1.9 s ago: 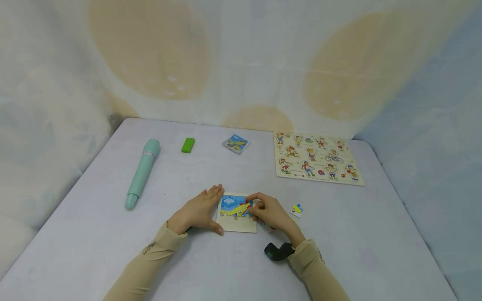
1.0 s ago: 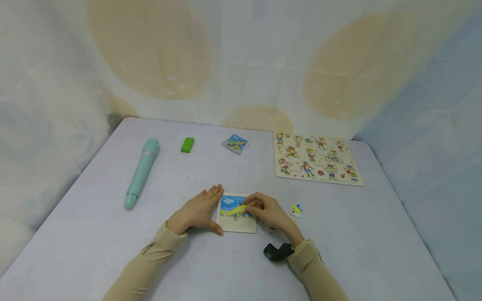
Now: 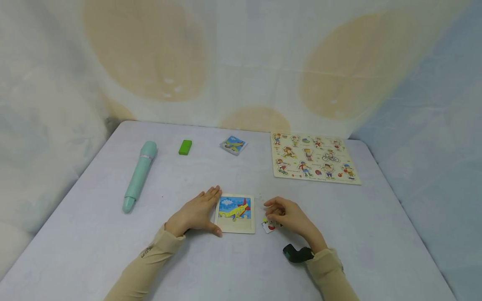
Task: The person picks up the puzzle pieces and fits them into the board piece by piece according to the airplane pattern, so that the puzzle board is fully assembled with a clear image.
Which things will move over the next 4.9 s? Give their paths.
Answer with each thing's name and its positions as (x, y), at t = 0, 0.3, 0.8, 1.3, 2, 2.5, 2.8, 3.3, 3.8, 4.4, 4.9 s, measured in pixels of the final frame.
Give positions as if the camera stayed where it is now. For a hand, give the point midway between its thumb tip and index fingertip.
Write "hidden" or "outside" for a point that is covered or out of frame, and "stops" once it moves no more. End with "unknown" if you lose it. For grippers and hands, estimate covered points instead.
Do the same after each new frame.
white puzzle piece with red airplane nose: (269, 226) (267, 225) (270, 220) (267, 210) (252, 207) (244, 209) (238, 213) (233, 215) (229, 219) (225, 222) (223, 222)
right hand: (267, 212) (267, 219) (268, 220) (266, 206) (251, 202) (243, 205) (240, 208) (234, 211) (231, 214) (226, 216) (225, 218)

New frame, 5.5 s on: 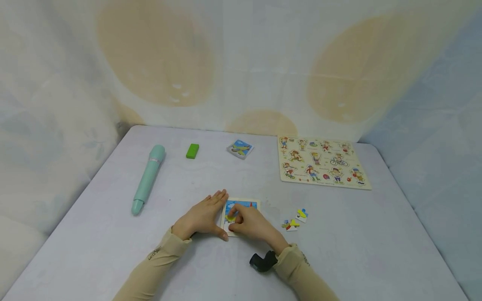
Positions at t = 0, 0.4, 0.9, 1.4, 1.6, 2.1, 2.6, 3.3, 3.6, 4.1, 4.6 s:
puzzle piece with yellow and red fuselage: (291, 225) (291, 225) (291, 225) (291, 225) (291, 225) (290, 224) (290, 224) (287, 217) (285, 216) (273, 208) (258, 210)
right hand: (230, 223) (240, 218) (260, 215) (284, 212) (292, 211) (295, 219) (294, 225) (292, 217) (291, 214) (278, 206) (265, 208)

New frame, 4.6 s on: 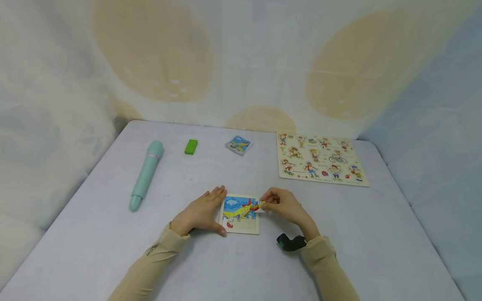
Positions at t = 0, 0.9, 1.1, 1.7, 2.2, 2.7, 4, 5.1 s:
puzzle piece with yellow and red fuselage: (256, 207) (240, 221) (239, 222) stops
puzzle piece with yellow wing and blue tab: (298, 210) (298, 210) (298, 210) (298, 210) (298, 210) hidden (287, 204) (251, 220)
right hand: (263, 204) (247, 221) (245, 221) (244, 221) (242, 223) (270, 208) (288, 205) (254, 217)

